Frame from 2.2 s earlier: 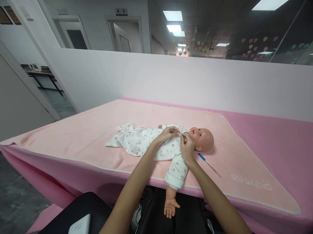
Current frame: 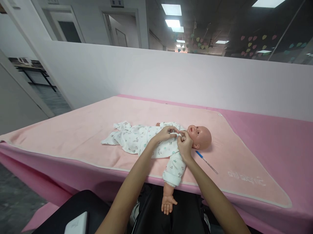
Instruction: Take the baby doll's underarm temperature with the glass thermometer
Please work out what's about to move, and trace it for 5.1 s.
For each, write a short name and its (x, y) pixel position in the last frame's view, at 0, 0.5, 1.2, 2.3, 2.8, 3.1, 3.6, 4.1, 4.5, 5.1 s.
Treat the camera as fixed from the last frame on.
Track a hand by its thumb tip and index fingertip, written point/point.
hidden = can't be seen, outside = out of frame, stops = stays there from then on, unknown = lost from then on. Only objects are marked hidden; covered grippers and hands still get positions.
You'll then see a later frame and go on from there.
left hand: (176, 136)/(179, 134) (176, 134)/(178, 132) (164, 134)/(169, 130) (167, 136)/(168, 138) (167, 136)/(168, 136) (166, 136)/(167, 139) (167, 137)/(166, 138) (166, 139)/(167, 139) stops
right hand: (180, 137)/(178, 134) (179, 136)/(177, 133) (170, 137)/(168, 135) (170, 136)/(168, 137) stops

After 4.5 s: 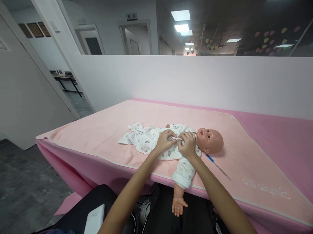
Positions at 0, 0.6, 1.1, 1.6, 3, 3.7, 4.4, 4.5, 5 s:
left hand: (175, 140)/(176, 139) (174, 139)/(176, 140) (174, 138)/(177, 137) (174, 138)/(176, 139) (174, 136)/(175, 138) (168, 142)/(172, 135) (165, 140)/(168, 138) stops
right hand: (180, 140)/(179, 140) (180, 139)/(178, 139) (180, 136)/(177, 138) (179, 136)/(177, 137) (176, 139)/(174, 137) (177, 138)/(175, 134) (171, 141)/(170, 140) stops

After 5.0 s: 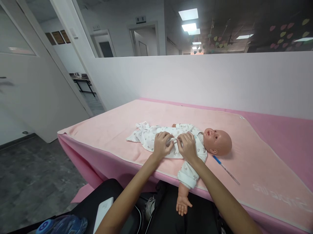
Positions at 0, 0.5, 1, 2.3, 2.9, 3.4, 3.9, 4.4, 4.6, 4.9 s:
left hand: (173, 141)/(174, 138) (172, 141)/(173, 139) (172, 141)/(172, 141) (173, 140)/(174, 141) (173, 142)/(174, 140) (165, 136)/(165, 134) (163, 135)/(163, 132) (165, 135)/(164, 132) (164, 134)/(164, 131) (162, 134)/(162, 132)
right hand: (179, 140)/(177, 141) (179, 139)/(177, 141) (178, 138)/(177, 140) (179, 138)/(177, 140) (180, 139)/(178, 141) (183, 137)/(182, 138) (184, 136)/(182, 137) (185, 136)/(183, 134) (185, 137)/(183, 134) (189, 142)/(186, 137)

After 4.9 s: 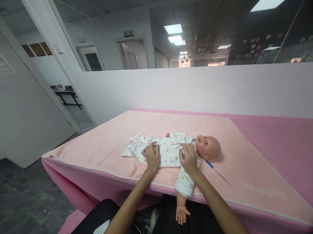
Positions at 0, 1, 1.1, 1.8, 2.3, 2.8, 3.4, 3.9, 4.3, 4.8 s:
glass thermometer with blue end: (218, 172) (220, 180) (221, 180) (212, 162) (235, 148) (202, 168) (215, 165) (218, 157) stops
right hand: (183, 151)/(180, 147) (218, 167)/(216, 173) (216, 167)/(214, 174) (202, 158)/(209, 159) (214, 152)/(213, 160) (202, 160)/(201, 165) (210, 158)/(211, 165) (212, 158)/(212, 164) unknown

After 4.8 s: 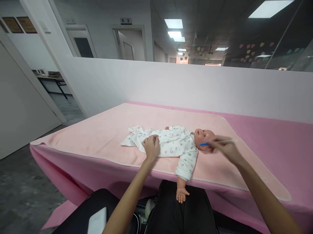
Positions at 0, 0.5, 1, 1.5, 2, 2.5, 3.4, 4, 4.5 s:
glass thermometer with blue end: (217, 142) (230, 135) (208, 146) (215, 159) (210, 161) stops
left hand: (157, 138)/(159, 137) (157, 138)/(159, 137) (157, 138)/(159, 138) (172, 142)/(175, 140) (188, 137)/(189, 135) (187, 137)/(188, 136) (185, 135)/(186, 135) (180, 137)/(181, 135) (175, 138)/(177, 137)
right hand: (212, 140)/(209, 144) (225, 134)/(219, 143) (204, 144)/(204, 148) (210, 157)/(207, 156) (205, 165)/(203, 155) (210, 162)/(204, 154) (188, 139)/(183, 131) (187, 136)/(186, 128) (187, 137)/(183, 130)

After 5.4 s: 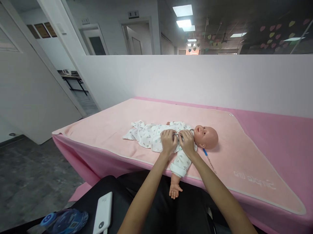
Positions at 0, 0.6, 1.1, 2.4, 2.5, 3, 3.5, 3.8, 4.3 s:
left hand: (174, 135)/(177, 135) (175, 135)/(177, 134) (175, 135)/(176, 135) (176, 133)/(177, 132) (176, 133)/(177, 132) (175, 133)/(176, 132) (173, 133)/(175, 132) (166, 133)/(169, 133) (165, 137)/(167, 137)

